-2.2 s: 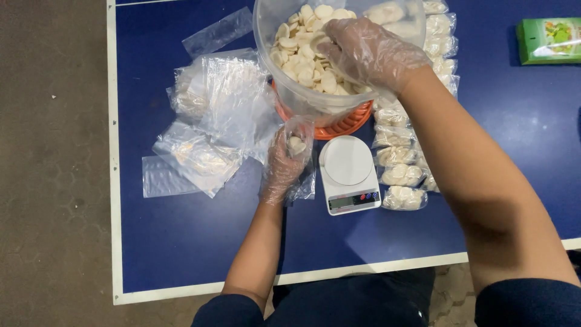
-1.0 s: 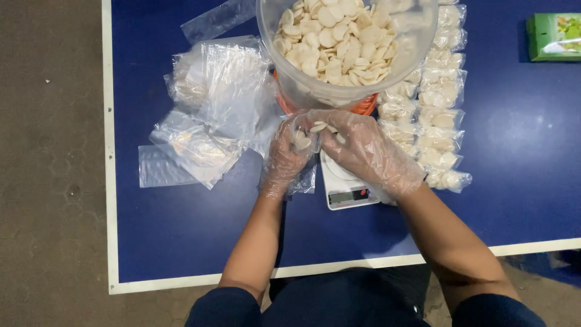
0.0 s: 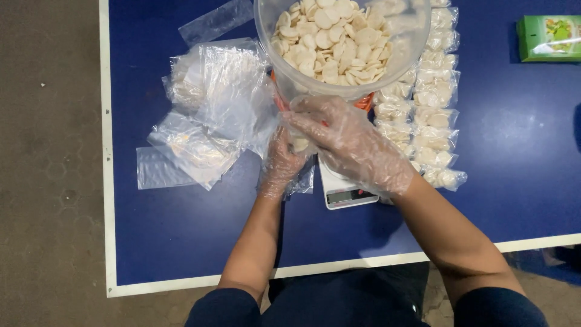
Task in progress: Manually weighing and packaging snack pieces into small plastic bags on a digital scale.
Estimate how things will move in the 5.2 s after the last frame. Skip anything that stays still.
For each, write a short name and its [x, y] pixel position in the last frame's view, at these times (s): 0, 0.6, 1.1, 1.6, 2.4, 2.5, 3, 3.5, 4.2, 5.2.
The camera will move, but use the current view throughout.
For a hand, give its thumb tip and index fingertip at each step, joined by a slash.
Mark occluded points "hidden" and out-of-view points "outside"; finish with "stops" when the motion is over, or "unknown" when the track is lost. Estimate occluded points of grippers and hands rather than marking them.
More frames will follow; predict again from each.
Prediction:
handful of white snack pieces: hidden hidden hidden [324, 41] [326, 22] [330, 8] [347, 81] hidden hidden hidden
right hand: [310, 134]/[283, 109] [348, 94]/[318, 62] [330, 47]/[338, 59] [328, 46]/[320, 41] [331, 24]/[322, 13] [329, 14]/[329, 1] [347, 84]/[343, 79] [308, 126]/[304, 120] [319, 90]/[291, 70] [310, 28]/[314, 39]

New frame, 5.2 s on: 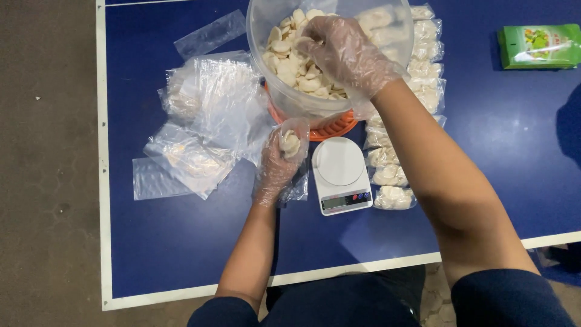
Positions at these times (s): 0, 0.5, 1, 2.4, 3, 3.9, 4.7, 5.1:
small clear plastic bag of snack pieces: [290, 144] [292, 145] [292, 146] [399, 223] [363, 256] [312, 241] [403, 187] [412, 203]
handful of white snack pieces: [304, 44] [333, 24] hidden hidden hidden hidden hidden hidden
left hand: [303, 141]/[290, 125] [304, 144]/[290, 127] [305, 143]/[291, 125] [416, 246]/[397, 194] [351, 260]/[360, 244] [321, 251]/[315, 232] [412, 202]/[405, 167] [423, 216]/[421, 178]
right hand: [299, 40]/[304, 51] [332, 26]/[337, 26] [302, 123]/[301, 118] [408, 215]/[409, 206] [406, 268]/[402, 254] [433, 243]/[433, 246] [416, 175]/[430, 166] [459, 171]/[469, 159]

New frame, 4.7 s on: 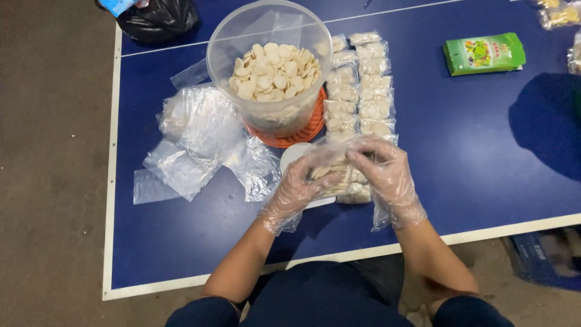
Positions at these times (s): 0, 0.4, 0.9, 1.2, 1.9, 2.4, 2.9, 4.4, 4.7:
small clear plastic bag of snack pieces: [330, 170] [327, 178] [319, 173] [319, 171] [324, 187] [328, 184] [311, 176] [304, 165] [302, 164]
left hand: [337, 181]/[331, 153] [337, 188]/[334, 157] [333, 182]/[324, 148] [321, 180]/[324, 150] [321, 193]/[325, 155] [325, 203]/[333, 160] [325, 181]/[319, 162] [300, 162]/[294, 152] [277, 154]/[271, 145]
right hand: [338, 159]/[350, 151] [357, 148]/[365, 138] [330, 174]/[341, 177] [321, 176]/[319, 169] [342, 194]/[348, 181] [347, 189]/[351, 178] [323, 177]/[325, 143] [365, 154]/[363, 143] [452, 155]/[443, 150]

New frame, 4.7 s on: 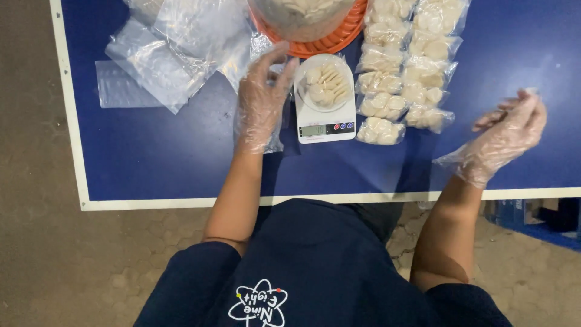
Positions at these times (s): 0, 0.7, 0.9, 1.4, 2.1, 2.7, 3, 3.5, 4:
small clear plastic bag of snack pieces: [325, 86] [325, 86] [325, 86] [330, 80] [339, 102] [340, 136] [348, 140] [341, 103] [364, 86]
left hand: [295, 64]/[286, 47] [263, 60]/[269, 70] [294, 58]/[300, 56] [334, 81]/[327, 45] [342, 121]/[340, 78] [349, 152]/[339, 128] [355, 159]/[352, 118] [350, 118]/[339, 91] [376, 96]/[367, 64]
right hand: [531, 101]/[519, 91] [499, 97]/[488, 95] [498, 96]/[486, 93] [495, 95]/[484, 92] [500, 94]/[495, 94] [512, 123]/[503, 125] [510, 134]/[498, 135] [484, 133]/[456, 134] [355, 106]/[379, 83]

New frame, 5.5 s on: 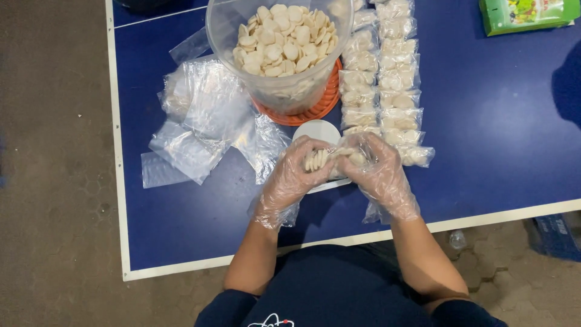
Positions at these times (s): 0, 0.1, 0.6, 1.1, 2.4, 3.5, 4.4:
small clear plastic bag of snack pieces: [330, 159] [330, 159] [324, 167] [301, 169] [296, 157] [354, 202] [309, 153]
few white snack pieces: [354, 156] [355, 155] [355, 159] [344, 168] hidden hidden hidden
left hand: [336, 165]/[331, 148] [337, 163]/[331, 146] [327, 165]/[325, 148] [302, 162]/[300, 149] [287, 155]/[285, 138] [338, 168]/[336, 157] [326, 173]/[313, 152]
right hand: [329, 159]/[344, 144] [331, 156]/[347, 140] [340, 161]/[347, 148] [322, 179]/[326, 163] [320, 160]/[326, 139] [374, 177]/[386, 159] [369, 184]/[370, 180]

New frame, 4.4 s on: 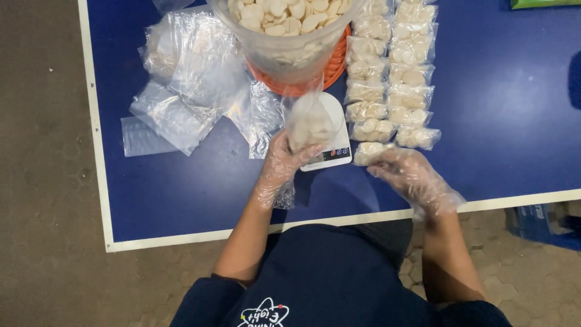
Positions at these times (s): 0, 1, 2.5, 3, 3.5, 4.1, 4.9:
small clear plastic bag of snack pieces: [310, 127] [334, 152] [322, 146] [322, 147] [322, 144] [315, 143] [318, 118]
left hand: [326, 151]/[313, 127] [334, 172]/[332, 144] [326, 152]/[325, 129] [322, 136]/[324, 127] [324, 128]/[318, 112] [310, 126]/[315, 121] [326, 121]/[312, 96]
right hand: [371, 165]/[371, 161] [364, 177]/[376, 138] [325, 142]/[331, 128] [320, 135]/[334, 133] [325, 135]/[327, 125] [319, 168]/[314, 129] [421, 121]/[441, 94]

